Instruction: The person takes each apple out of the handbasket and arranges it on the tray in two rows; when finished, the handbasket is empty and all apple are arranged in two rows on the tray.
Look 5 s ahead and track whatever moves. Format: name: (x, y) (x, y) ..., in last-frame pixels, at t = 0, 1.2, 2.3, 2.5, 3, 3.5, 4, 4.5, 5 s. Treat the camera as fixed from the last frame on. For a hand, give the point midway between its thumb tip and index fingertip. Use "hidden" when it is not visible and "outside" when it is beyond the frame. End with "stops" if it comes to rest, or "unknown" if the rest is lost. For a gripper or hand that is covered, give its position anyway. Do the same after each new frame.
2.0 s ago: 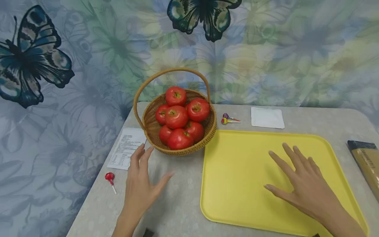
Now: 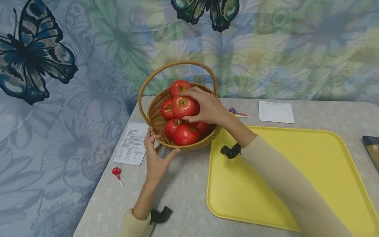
red apple: (185, 107) (235, 144) stops
red apple: (186, 135) (186, 135) (186, 135) (185, 135) (188, 131) (237, 118) (268, 140) (266, 149) (267, 152)
right hand: (177, 107) (228, 145) (179, 131) (179, 135) (181, 130) (229, 121) (258, 141) (254, 149) (241, 130)

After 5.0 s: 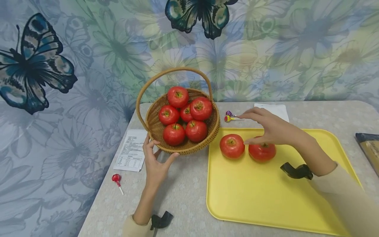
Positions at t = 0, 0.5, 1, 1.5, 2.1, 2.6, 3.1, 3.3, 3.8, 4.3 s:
red apple: (201, 109) (201, 109) (199, 110) (201, 109) (238, 109) (292, 142) (294, 152) (288, 150) stops
right hand: (237, 132) (196, 115) (192, 113) (193, 110) (235, 112) (286, 144) (287, 153) (284, 147) (237, 128) (185, 111)

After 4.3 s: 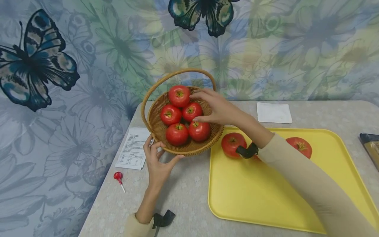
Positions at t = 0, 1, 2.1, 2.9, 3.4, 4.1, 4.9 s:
red apple: (179, 96) (178, 97) (224, 116) (334, 151) (328, 152) stops
right hand: (188, 109) (170, 97) (218, 120) (326, 150) (317, 148) (206, 128) (191, 134)

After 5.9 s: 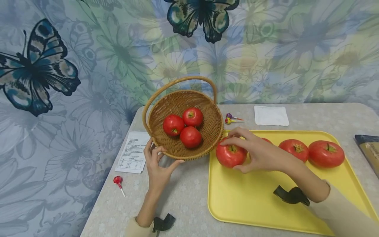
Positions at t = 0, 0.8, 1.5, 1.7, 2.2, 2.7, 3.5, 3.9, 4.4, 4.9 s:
red apple: (231, 153) (236, 174) stops
red apple: (191, 137) (191, 137) (191, 137) (191, 137) (187, 140) (190, 135) (265, 170) (269, 176) stops
right hand: (223, 157) (226, 177) (192, 138) (183, 133) (181, 140) (183, 137) (256, 175) (258, 182) (252, 172) (195, 132)

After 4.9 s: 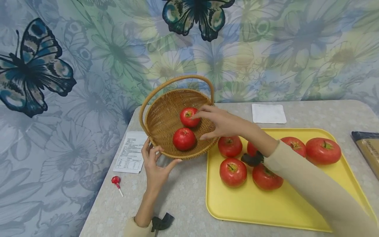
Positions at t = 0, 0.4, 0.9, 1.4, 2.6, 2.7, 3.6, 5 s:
red apple: (184, 139) (183, 139) (184, 137) (239, 119) (305, 177) (304, 177) (299, 177) (299, 177)
right hand: (191, 131) (174, 137) (175, 139) (232, 123) (300, 178) (300, 178) (264, 145) (181, 121)

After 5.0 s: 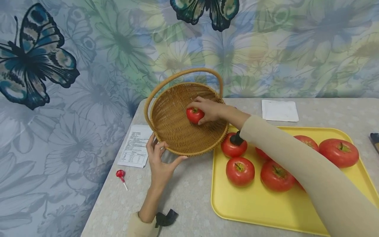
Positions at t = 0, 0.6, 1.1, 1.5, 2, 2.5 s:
red apple: (195, 114) (196, 111) (240, 116) (308, 140) (360, 174) (356, 187)
right hand: (188, 116) (187, 113) (234, 119) (302, 142) (352, 174) (346, 187)

